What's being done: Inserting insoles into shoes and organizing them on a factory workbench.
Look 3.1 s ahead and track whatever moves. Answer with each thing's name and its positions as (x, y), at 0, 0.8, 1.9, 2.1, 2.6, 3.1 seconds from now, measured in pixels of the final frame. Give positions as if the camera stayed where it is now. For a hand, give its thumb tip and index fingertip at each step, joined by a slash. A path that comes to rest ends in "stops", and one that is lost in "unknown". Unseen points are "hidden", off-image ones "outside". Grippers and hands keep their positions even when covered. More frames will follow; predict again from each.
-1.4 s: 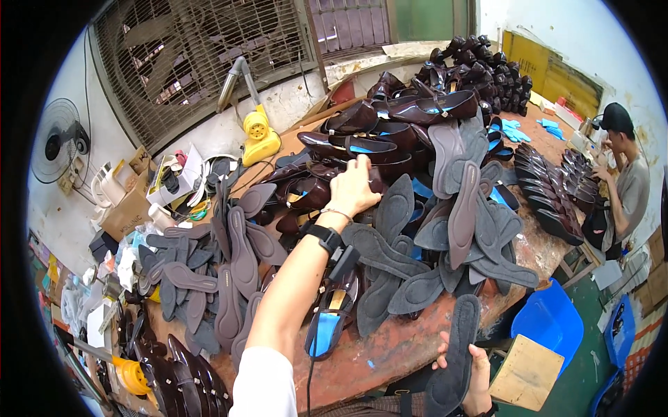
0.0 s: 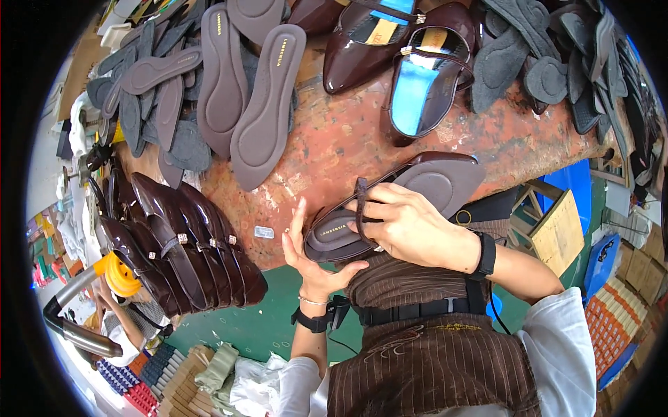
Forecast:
glossy burgundy strap shoe: (388, 206) (387, 211) (458, 166) (454, 160) (454, 145) (451, 145)
grey-brown padded insole: (402, 203) (394, 206) (444, 176) hidden hidden hidden
left hand: (374, 266)/(279, 229) (325, 239)/(322, 224) (445, 260)/(439, 236) (450, 259)/(440, 238) (458, 253)/(445, 232) (449, 256)/(449, 224)
right hand: (377, 242)/(365, 228) (381, 241)/(361, 227) (455, 203)/(462, 163) (449, 190)/(457, 146) (450, 154)/(450, 146) (432, 160)/(436, 154)

